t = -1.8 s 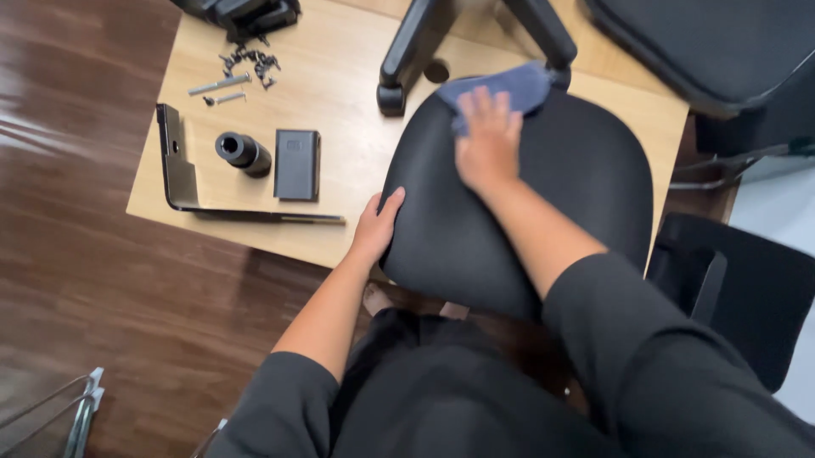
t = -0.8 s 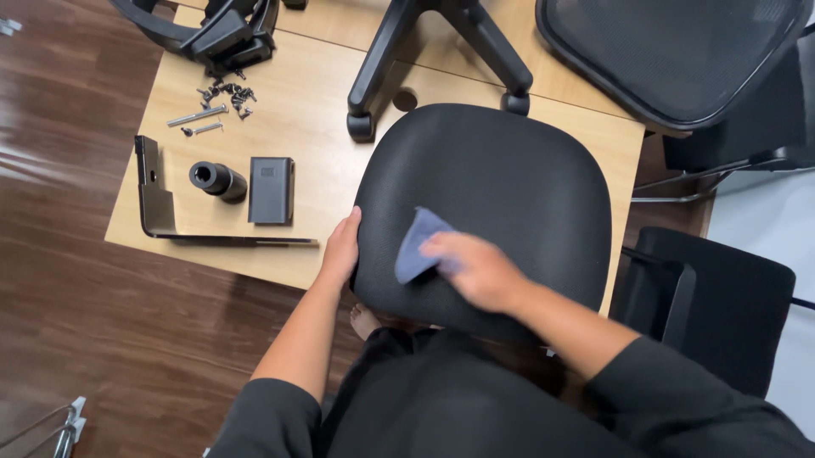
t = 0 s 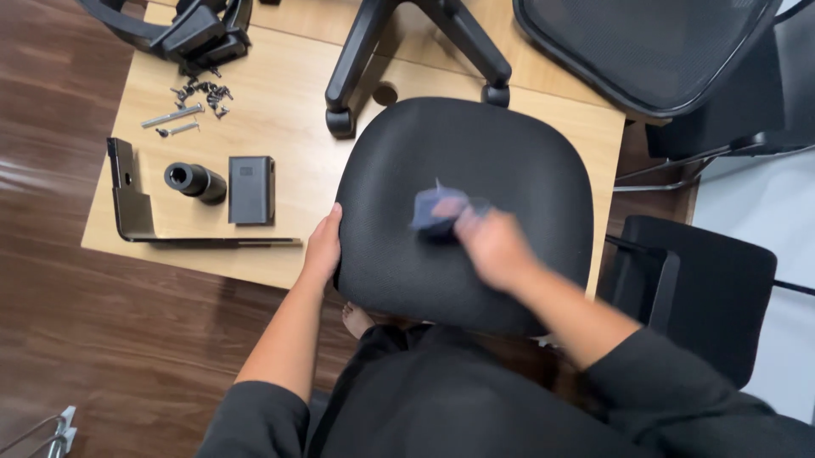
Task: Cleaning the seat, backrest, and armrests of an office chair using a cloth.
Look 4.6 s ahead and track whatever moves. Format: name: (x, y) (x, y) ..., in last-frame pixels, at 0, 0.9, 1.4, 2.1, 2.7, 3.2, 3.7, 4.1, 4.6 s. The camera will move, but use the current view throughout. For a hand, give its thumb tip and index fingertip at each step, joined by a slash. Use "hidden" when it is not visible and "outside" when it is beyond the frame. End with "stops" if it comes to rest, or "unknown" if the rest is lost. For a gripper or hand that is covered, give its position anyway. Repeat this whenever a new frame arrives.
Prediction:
blue cleaning cloth: (441, 212) (455, 226) (404, 269) (475, 270) (564, 214) (581, 224) (556, 239) (524, 313) (575, 122)
right hand: (457, 221)/(451, 221) (489, 212)/(478, 213) (409, 322)/(385, 293) (491, 340)/(465, 315) (563, 246)/(563, 220) (575, 250)/(588, 216) (560, 256)/(575, 232) (569, 292)/(584, 274) (579, 120)/(592, 116)

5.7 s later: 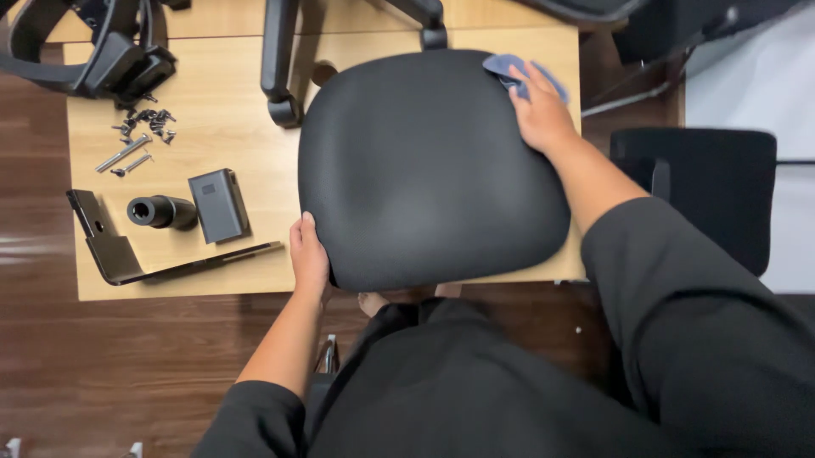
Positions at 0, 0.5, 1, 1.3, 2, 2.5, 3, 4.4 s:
blue cleaning cloth: (512, 71) (557, 189) (462, 240) (505, 211) (341, 275) (498, 109) (360, 120) (403, 109)
left hand: (306, 216)/(314, 217) (300, 209)/(312, 211) (296, 204)/(312, 206) (295, 204)/(309, 208) (285, 205)/(308, 203) (324, 211)/(315, 199) (336, 226)/(322, 208) (402, 129)/(368, 92)
right hand: (517, 84)/(519, 63) (572, 197)/(583, 173) (431, 292)/(426, 267) (548, 209)/(529, 221) (342, 332)/(313, 303) (536, 65)/(524, 73) (310, 156)/(317, 151) (418, 70)/(400, 82)

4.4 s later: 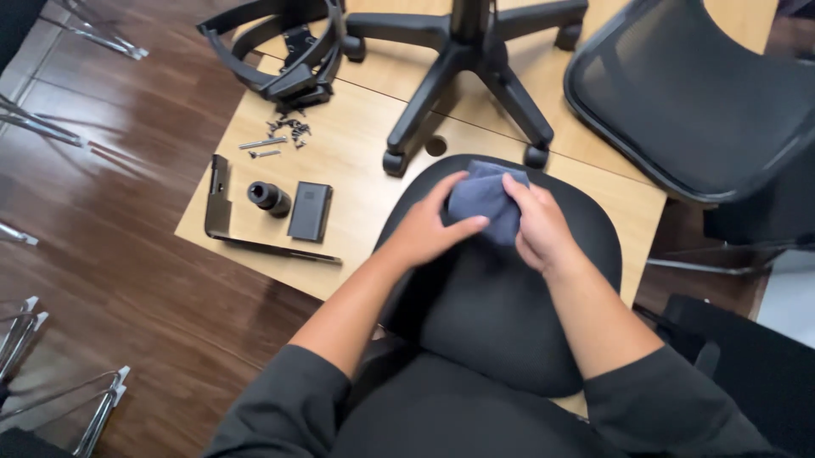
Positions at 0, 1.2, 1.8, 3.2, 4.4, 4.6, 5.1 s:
blue cleaning cloth: (485, 200) (362, 189) (353, 147) (292, 90) (262, 47) (265, 41) (254, 40)
black loop armrest: (270, 53) (256, 42) (167, 6) (229, 107) (214, 100) (213, 103) (193, 106)
left hand: (479, 217)/(464, 176) (313, 104)/(297, 67) outside (153, 105)/(199, 91) (149, 95)/(191, 83) (159, 101)/(202, 90) (158, 107)/(204, 94)
right hand: (510, 177)/(491, 178) (379, 176)/(375, 170) (375, 131)/(358, 120) (318, 82)/(294, 80) (262, 7)/(268, 28) (251, 11)/(272, 29) (246, 34)/(261, 15)

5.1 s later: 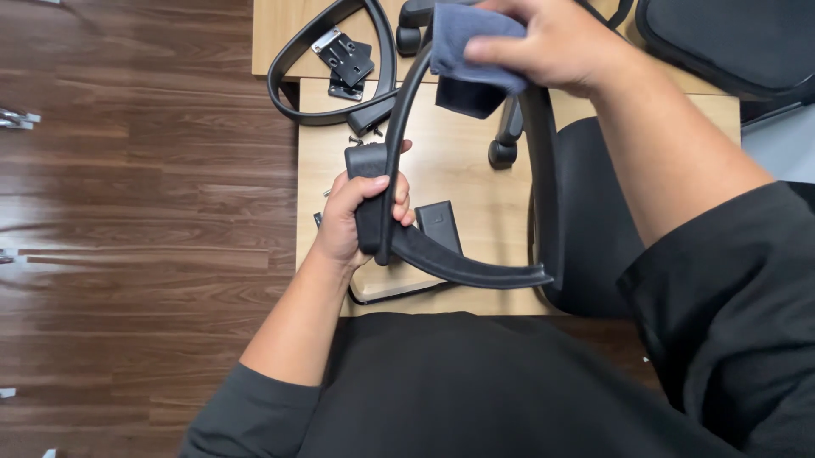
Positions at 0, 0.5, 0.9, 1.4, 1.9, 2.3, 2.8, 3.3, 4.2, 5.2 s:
blue cleaning cloth: (471, 57) (493, 81) (496, 144) (483, 102) (472, 131) (496, 131) (417, 156) (463, 177) (465, 114) (548, 67)
black loop armrest: (452, 165) (454, 174) (444, 140) (432, 127) (399, 120) (391, 118) (443, 125) (429, 121) (412, 95) (397, 108)
left hand: (380, 179)/(406, 144) (398, 199)/(405, 185) (385, 174)/(394, 163) (347, 135)/(365, 100) (338, 136)/(347, 125) (325, 134)/(333, 81) (385, 144)/(394, 135) (363, 118)/(376, 124) (335, 104)/(352, 117) (314, 138)/(327, 126)
right hand: (474, 52)/(470, 21) (490, 73)/(493, 56) (494, 149)/(501, 139) (480, 106)/(494, 80) (471, 139)/(478, 121) (502, 179)/(493, 126) (415, 164)/(418, 182) (463, 187)/(465, 190) (427, 175)/(430, 132) (576, 60)/(556, 72)

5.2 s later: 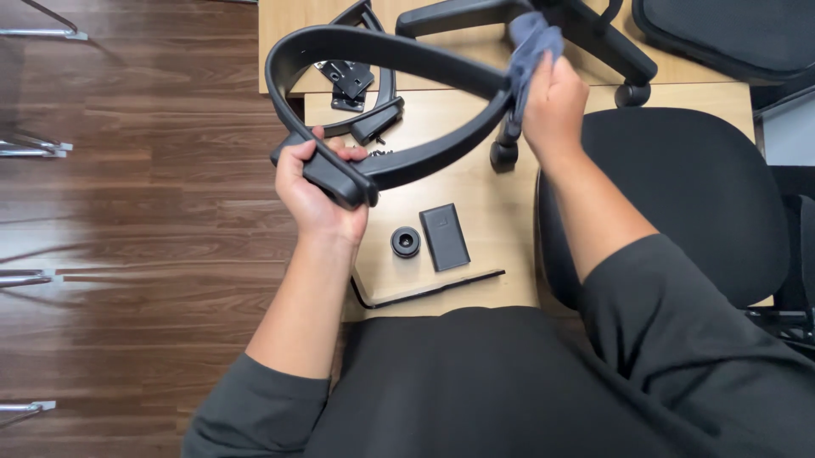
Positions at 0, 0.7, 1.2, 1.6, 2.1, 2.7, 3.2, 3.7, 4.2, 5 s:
blue cleaning cloth: (530, 61) (487, 45) (397, 81) (539, 38) outside (416, 76) (437, 104) (444, 96) (440, 64) (458, 156)
black loop armrest: (382, 108) (431, 132) (431, 145) (461, 97) (428, 125) (423, 108) (401, 107) (395, 94) (411, 86) (438, 93)
left hand: (304, 141)/(317, 130) (394, 181)/(399, 132) (432, 180)/(425, 116) (429, 191)/(424, 134) (388, 108)/(433, 112) (363, 45)/(440, 59) (352, 44)/(401, 35) (356, 40)/(405, 27) (377, 41)/(418, 51) (376, 44)/(396, 64)
right hand: (556, 51)/(538, 65) outside/(452, 30) (398, 92)/(426, 85) (484, 3)/(481, 27) (438, 8)/(437, 8) (421, 149)/(407, 119) (473, 148)/(461, 128) (463, 151)/(458, 124) (439, 63)/(418, 74) (491, 78)/(471, 106)

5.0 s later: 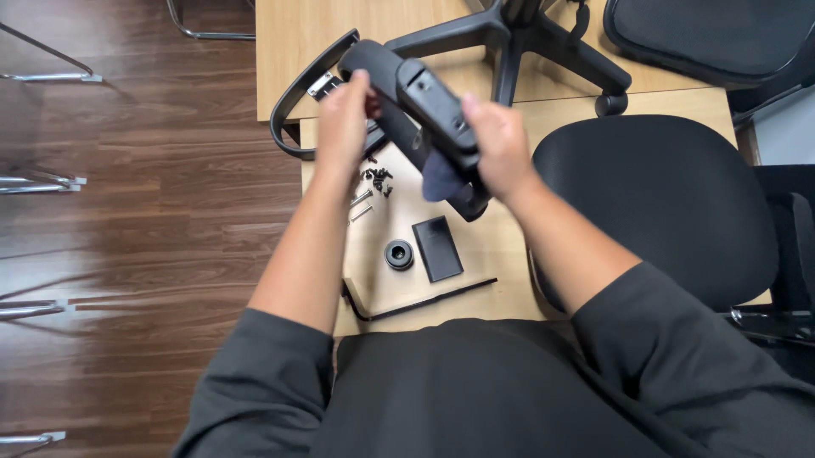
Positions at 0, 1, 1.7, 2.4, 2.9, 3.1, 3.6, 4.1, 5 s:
blue cleaning cloth: (442, 176) (442, 103) (488, 97) (455, 113) (446, 129) (469, 125) (454, 72) (469, 67) (437, 183)
black loop armrest: (420, 117) (439, 138) (409, 148) (411, 160) (407, 166) (416, 173) (409, 161) (405, 154) (410, 122)
left hand: (361, 76)/(381, 92) (442, 181)/(418, 165) (410, 188)/(393, 176) (405, 193)/(387, 166) (400, 201)/(378, 186) (402, 208)/(378, 193) (384, 179)/(377, 195) (381, 174)/(373, 186) (407, 158)/(392, 166)
right hand: (467, 102)/(451, 128) (498, 87)/(456, 82) (507, 93)/(479, 91) (449, 80)/(461, 99) (429, 82)/(445, 114) (455, 91)/(467, 115) (474, 73)/(453, 69) (484, 91)/(483, 71) (433, 167)/(429, 169)

